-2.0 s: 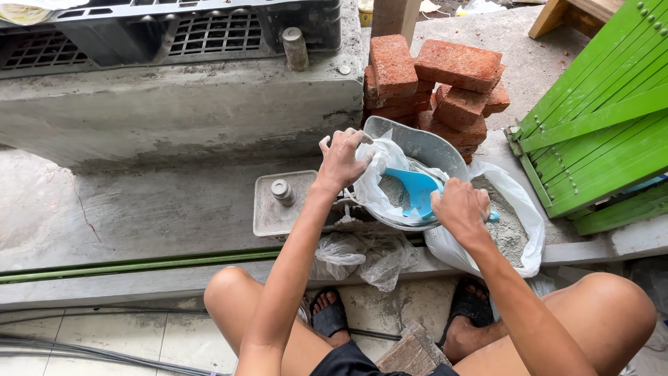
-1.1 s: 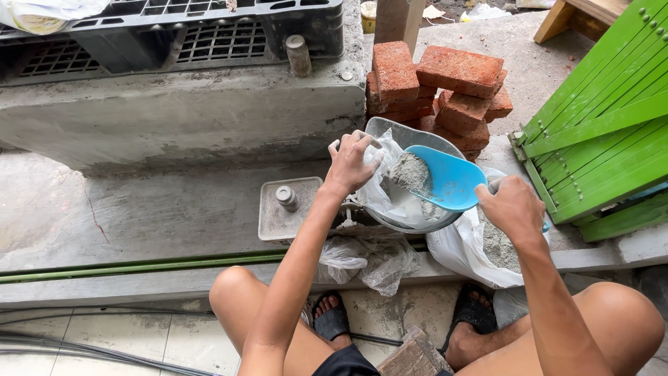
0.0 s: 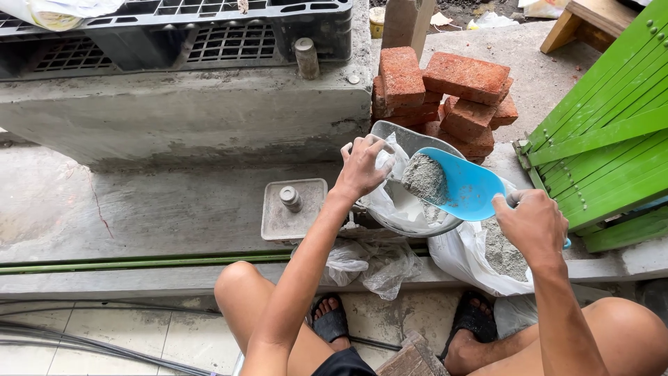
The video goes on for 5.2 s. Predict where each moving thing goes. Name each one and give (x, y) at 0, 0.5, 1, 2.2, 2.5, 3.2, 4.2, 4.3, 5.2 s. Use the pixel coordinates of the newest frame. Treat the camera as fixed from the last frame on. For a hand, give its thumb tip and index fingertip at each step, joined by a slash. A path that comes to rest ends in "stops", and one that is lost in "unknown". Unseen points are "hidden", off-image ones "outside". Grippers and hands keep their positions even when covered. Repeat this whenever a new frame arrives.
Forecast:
right hand: (498, 199)/(504, 223) (497, 200)/(505, 226) (490, 200)/(496, 227) (496, 201)/(501, 214) (497, 199)/(511, 197) (498, 204)/(507, 204) (495, 205)/(510, 206) (497, 205)/(507, 212) (482, 218)/(501, 232)

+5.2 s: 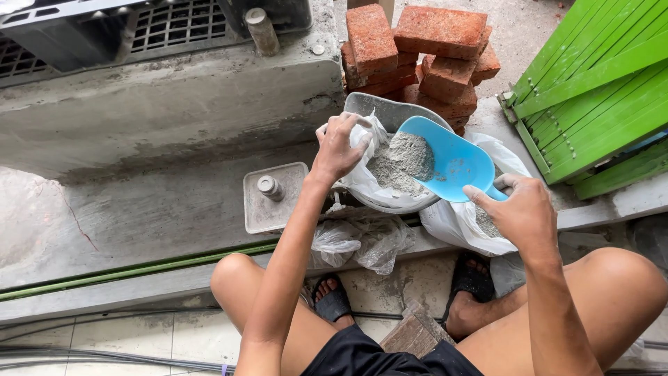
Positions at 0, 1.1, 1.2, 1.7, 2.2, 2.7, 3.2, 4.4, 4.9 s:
blue plastic scoop: (452, 165) (449, 173) (450, 173) (457, 166) (428, 171) (413, 180) (453, 154) (450, 158) (449, 160)
left hand: (370, 138)/(370, 130) (376, 135)/(376, 130) (374, 136)/(375, 129) (375, 139)/(377, 133) (365, 140)/(358, 121) (365, 136)/(361, 126) stops
right hand: (466, 189)/(486, 201) (459, 198)/(485, 190) (463, 198)/(488, 194) (466, 197)/(488, 202) (435, 195)/(448, 184) (423, 204)/(440, 200) (460, 182)/(486, 183) (460, 185)/(486, 183) (460, 189)/(487, 188)

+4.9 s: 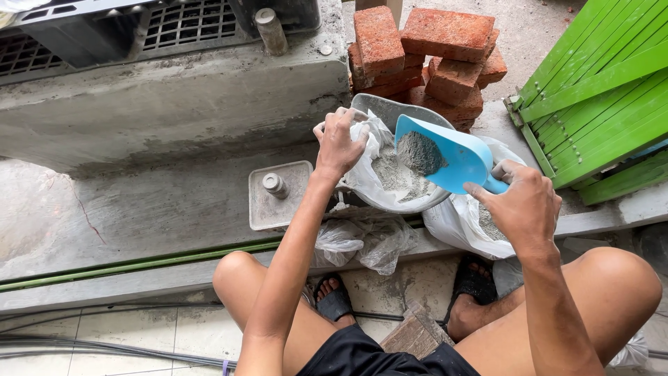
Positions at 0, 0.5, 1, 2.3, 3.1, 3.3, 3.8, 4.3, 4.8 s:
blue plastic scoop: (454, 159) (456, 158) (455, 157) (459, 153) (513, 209) (503, 211) stops
left hand: (367, 131)/(367, 123) (369, 132)/(369, 124) (372, 135)/(377, 124) (360, 142)/(356, 134) (366, 161)/(354, 152) (365, 159)/(350, 156) (361, 156)/(341, 149) (340, 140)/(331, 140) (343, 132)/(329, 148)
right hand: (464, 187)/(491, 187) (465, 186)/(493, 185) (460, 185)/(485, 181) (461, 189)/(473, 187) (499, 233)/(509, 238) (492, 239)/(522, 249) (431, 179)/(449, 163) (455, 131)/(457, 137) (487, 128)/(488, 145)

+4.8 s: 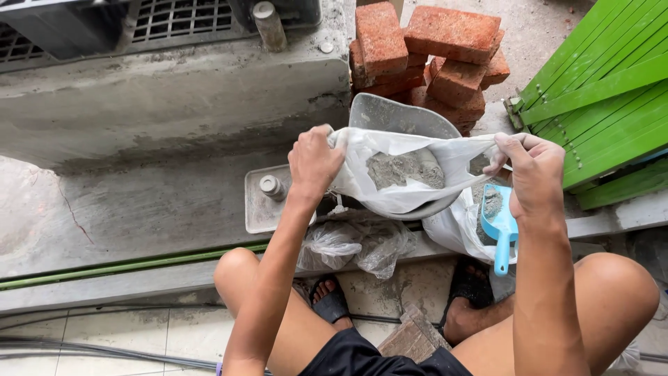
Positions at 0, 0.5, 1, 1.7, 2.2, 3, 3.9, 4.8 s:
white plastic bag of cement powder: (405, 170) (414, 151) (416, 155) (408, 154) (409, 165) (409, 178) (409, 181) (407, 156)
left hand: (345, 135)/(329, 151) (322, 70)/(304, 108) (350, 118)/(326, 133) (397, 188)/(396, 192) (424, 200)/(409, 189) (362, 186)/(377, 143) (368, 201)/(345, 149) (388, 178)/(383, 130)
right hand: (496, 136)/(496, 153) (510, 97)/(520, 110) (476, 130)/(540, 97) (429, 134)/(435, 115) (427, 117)/(432, 111) (472, 210)/(465, 173) (470, 181)/(470, 181) (416, 158)/(426, 112)

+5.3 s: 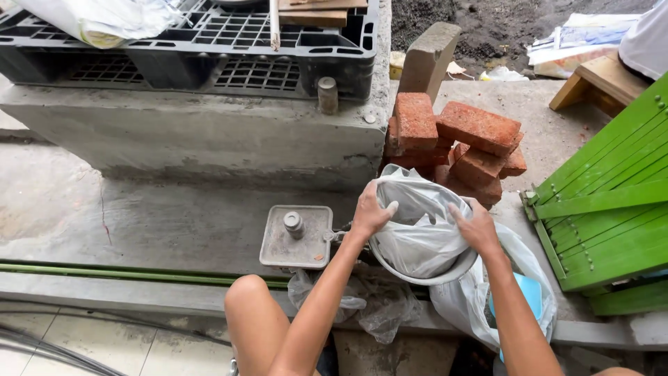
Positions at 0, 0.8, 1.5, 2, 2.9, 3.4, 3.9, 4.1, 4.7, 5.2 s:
white plastic bag of cement powder: (420, 225) (418, 230) (420, 234) (417, 260) (421, 239) (430, 241) (428, 233) (425, 228) (425, 222) (426, 242)
left hand: (397, 205)/(386, 182) (353, 211)/(356, 209) (393, 260)/(389, 246) (368, 262)/(354, 265) (389, 216)/(374, 180) (391, 229)/(392, 217) (389, 225)/(393, 202) (395, 226)/(400, 196) (412, 241)/(416, 233) (397, 256)/(381, 255)
right hand: (447, 206)/(457, 200) (472, 227)/(487, 215) (464, 248)/(471, 257) (464, 291)/(474, 282) (456, 241)/(458, 226) (497, 218)/(502, 208) (483, 220)/(477, 214) (453, 215)/(467, 203) (437, 241)/(435, 240) (463, 276)/(474, 284)

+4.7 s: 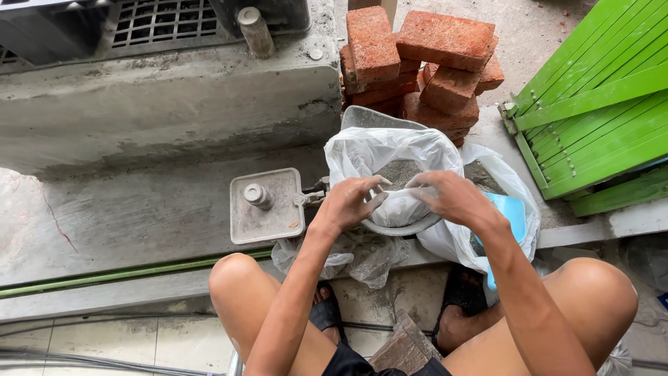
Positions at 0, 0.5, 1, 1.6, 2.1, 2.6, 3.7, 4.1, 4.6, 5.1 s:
white plastic bag of cement powder: (395, 173) (399, 194) (397, 194) (396, 195) (395, 193) (398, 193) stops
left hand: (384, 197)/(387, 188) (371, 215)/(355, 217) (351, 225)/(340, 228) (337, 211)/(331, 210) (339, 206)/(339, 201) (325, 183)/(325, 180) (344, 176)/(337, 167) (335, 157)/(334, 164) (333, 149)/(334, 155) (335, 141)/(333, 130)
right hand: (410, 194)/(409, 192) (443, 224)/(455, 229) (452, 192)/(459, 188) (464, 185)/(456, 181) (460, 176)/(450, 150) (464, 157)/(461, 155) (435, 156)/(433, 141) (435, 144)/(436, 143) (429, 127)/(433, 130) (422, 130)/(426, 117)

